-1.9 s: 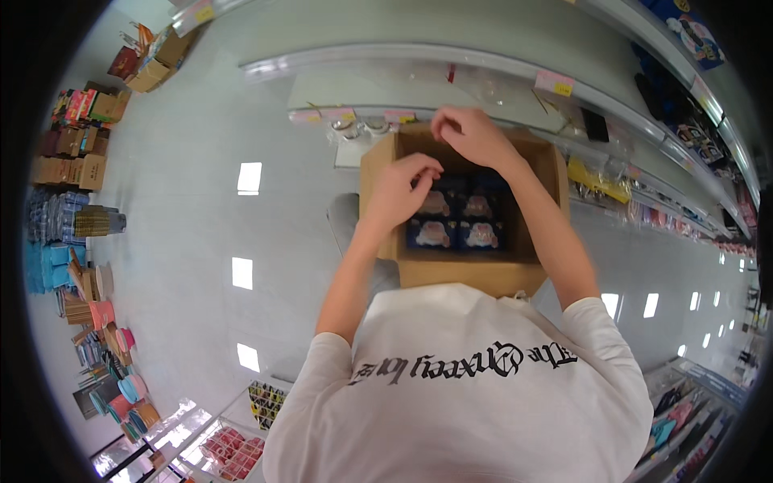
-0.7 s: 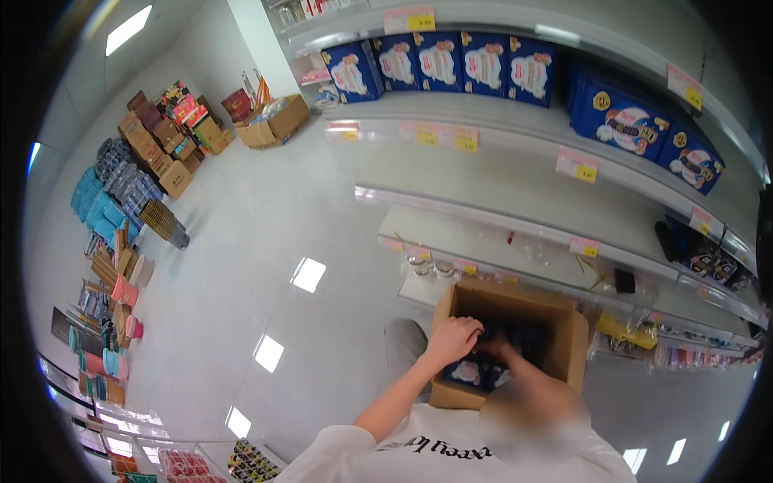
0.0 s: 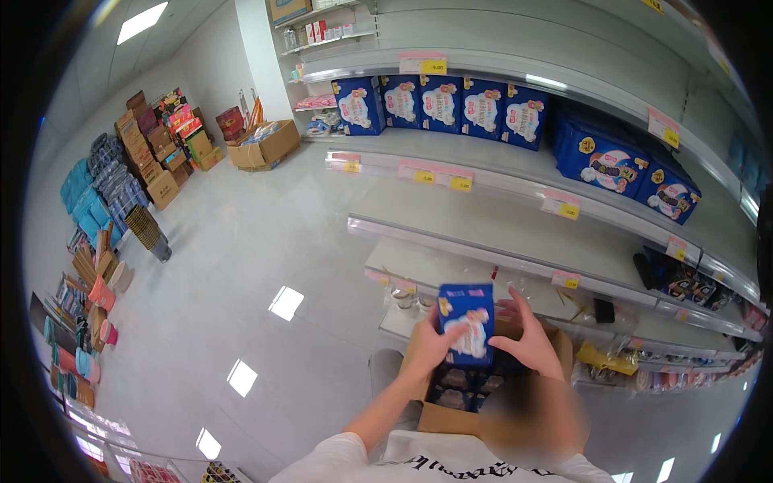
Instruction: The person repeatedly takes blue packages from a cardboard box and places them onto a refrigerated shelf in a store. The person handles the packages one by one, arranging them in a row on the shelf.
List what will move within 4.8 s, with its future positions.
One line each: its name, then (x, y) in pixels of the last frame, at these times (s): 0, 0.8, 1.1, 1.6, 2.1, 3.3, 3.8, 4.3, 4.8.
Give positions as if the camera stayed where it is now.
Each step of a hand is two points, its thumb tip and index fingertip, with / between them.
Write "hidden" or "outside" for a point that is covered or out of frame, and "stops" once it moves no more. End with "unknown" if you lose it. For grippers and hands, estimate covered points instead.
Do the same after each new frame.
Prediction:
blue package with white cloud design: (466, 325) (405, 109) (396, 109) (390, 107) stops
blue package with white cloud design: (451, 397) (451, 397) (451, 397) (451, 397) (451, 397) (508, 365) (511, 271) (454, 115) (440, 109)
left hand: (466, 328)/(453, 302) (362, 112)/(351, 90) (369, 122)/(358, 92) (356, 119)/(342, 92) (506, 362)/(512, 361) (498, 358)/(490, 342) (407, 186)/(408, 172) (404, 121)/(402, 90) (409, 124)/(402, 92)
right hand: (488, 342)/(507, 293) (406, 114)/(420, 112) (400, 127)/(423, 117) (442, 184)/(444, 166) (494, 411)/(490, 408) (518, 375)/(541, 355) (530, 277)/(532, 261) (459, 104)/(469, 113) (449, 125)/(467, 117)

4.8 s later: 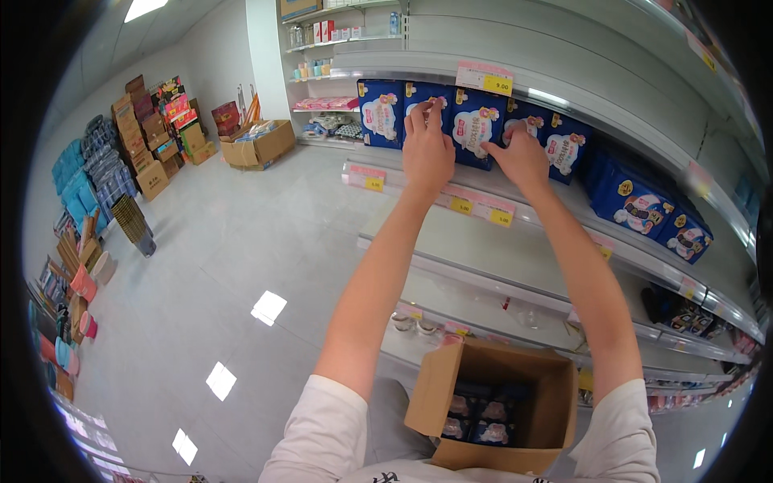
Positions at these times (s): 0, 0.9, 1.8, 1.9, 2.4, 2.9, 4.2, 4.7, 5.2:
blue package with white cloud design: (492, 433) (492, 433) (491, 435) (505, 430) (515, 384) (585, 218) (536, 147) stops
left hand: (442, 140)/(440, 103) (519, 396)/(529, 394) (480, 435)/(479, 421) (491, 432)/(491, 412) (495, 405)/(482, 380) (489, 186)/(486, 161) (528, 251)/(543, 240) (473, 416)/(473, 408) (496, 403)/(487, 384)
right hand: (485, 147)/(504, 140) (500, 442)/(498, 441) (485, 450)/(483, 450) (487, 449)/(485, 450) (507, 421)/(522, 393) (603, 231)/(590, 226) (523, 380)/(516, 368) (499, 440)/(498, 438) (492, 448)/(489, 444)

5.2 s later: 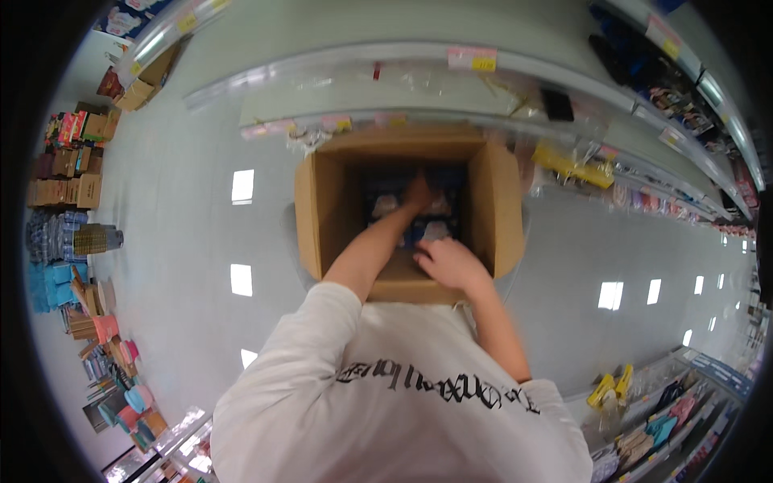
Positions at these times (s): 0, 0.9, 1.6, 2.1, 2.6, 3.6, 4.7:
wide blue package with moon design: hidden hidden hidden hidden hidden (389, 184) (455, 149)
right hand: (417, 259)/(419, 252) (459, 196)/(487, 140) unknown

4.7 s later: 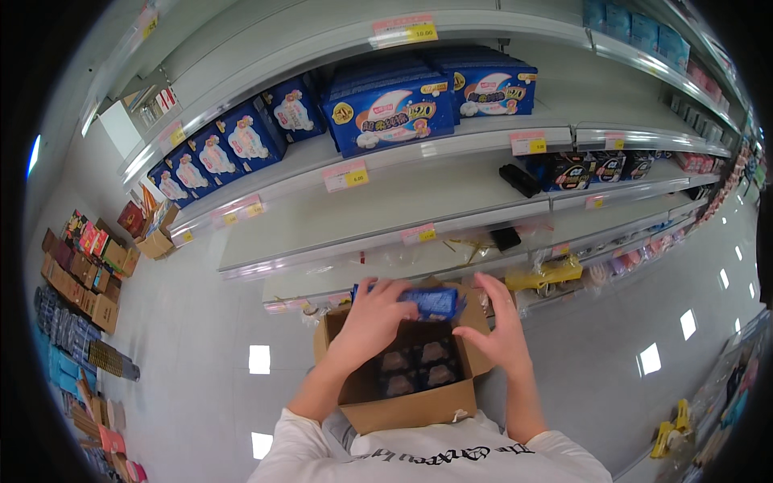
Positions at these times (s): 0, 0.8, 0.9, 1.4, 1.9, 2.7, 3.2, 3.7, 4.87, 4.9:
wide blue package with moon design: (413, 303) (503, 95) (499, 96) (502, 101) (487, 103) stops
blue package with white cloud design: (434, 353) (434, 353) (434, 353) (434, 353) (434, 353) (434, 353) (437, 358) (421, 344) (291, 119) (294, 117)
left hand: (399, 318)/(411, 316) (378, 147)/(327, 110) (377, 144)/(329, 108) (374, 144)/(328, 110) (359, 165)/(334, 134) (418, 355)/(420, 347) (424, 359)/(424, 347) (420, 355)/(419, 339) (277, 160)/(262, 145) (277, 160)/(263, 146)
right hand: (456, 326)/(478, 281) (532, 96)/(539, 91) (527, 95)/(534, 91) (516, 96)/(537, 67) (482, 121)/(481, 98) (432, 387)/(430, 385) (429, 391)/(428, 388) (423, 375)/(416, 363) (294, 120)/(285, 82) (295, 117)/(288, 80)

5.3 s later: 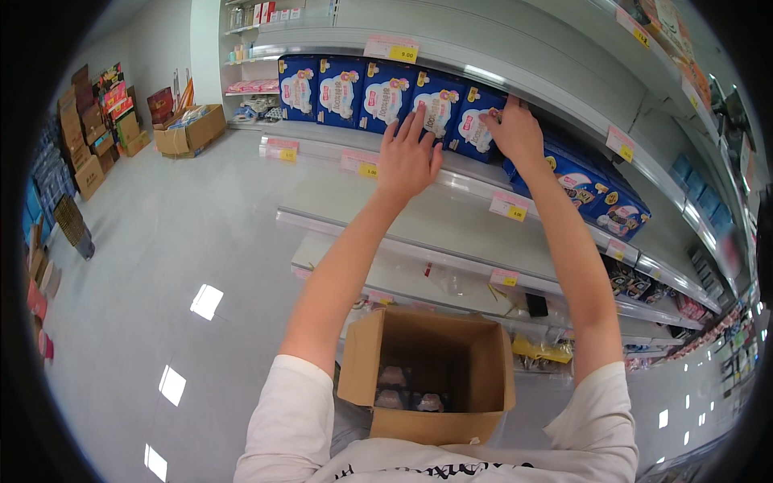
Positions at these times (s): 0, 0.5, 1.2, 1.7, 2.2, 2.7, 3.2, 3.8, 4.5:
blue package with white cloud design: (393, 376) (393, 376) (388, 376) (386, 384) (441, 374) (325, 104) (311, 112) stops
left hand: (437, 148)/(432, 139) (437, 174)/(444, 158) (397, 386)/(395, 371) (387, 373)/(384, 364) (428, 373)/(437, 359) (308, 116)/(315, 85) (296, 121)/(299, 83) (396, 358)/(405, 353) (396, 364)/(404, 357)
right hand: (484, 119)/(508, 97) (445, 331)/(439, 315) (444, 414)/(436, 411) (438, 416)/(431, 408) (443, 401)/(436, 390) (404, 380)/(392, 375) (410, 395)/(401, 388) (410, 365)/(409, 364) (398, 404)/(393, 396)

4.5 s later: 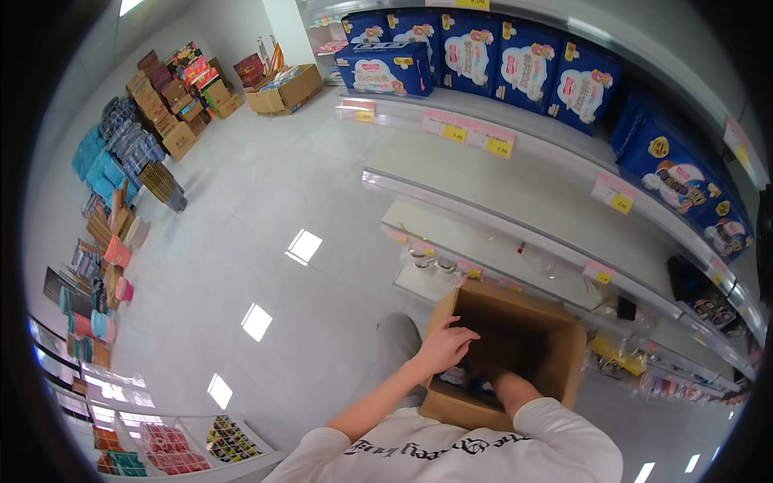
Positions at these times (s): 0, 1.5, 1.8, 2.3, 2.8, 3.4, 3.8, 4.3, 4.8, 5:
blue package with white cloud design: (455, 376) (474, 86) stops
blue package with white cloud design: (494, 385) (494, 385) (494, 385) (494, 385) (482, 385) (474, 372) (546, 313) (573, 101) (562, 113) (549, 107)
left hand: (467, 344)/(476, 339) (418, 96)/(404, 48) (436, 126)/(419, 82) (489, 425)/(491, 404) (488, 433)/(490, 410) (492, 403)/(503, 384) (490, 230)/(495, 193) (480, 101)/(460, 51) (470, 97)/(457, 48) (476, 94)/(461, 43)
right hand: (463, 379)/(461, 369) (503, 81)/(494, 63) (536, 156)/(527, 130) (503, 357)/(500, 359) (486, 384)/(488, 379) (476, 374)/(480, 361) (573, 327)/(569, 278) (599, 120)/(584, 78) (575, 115)/(565, 83) (576, 123)/(569, 87)

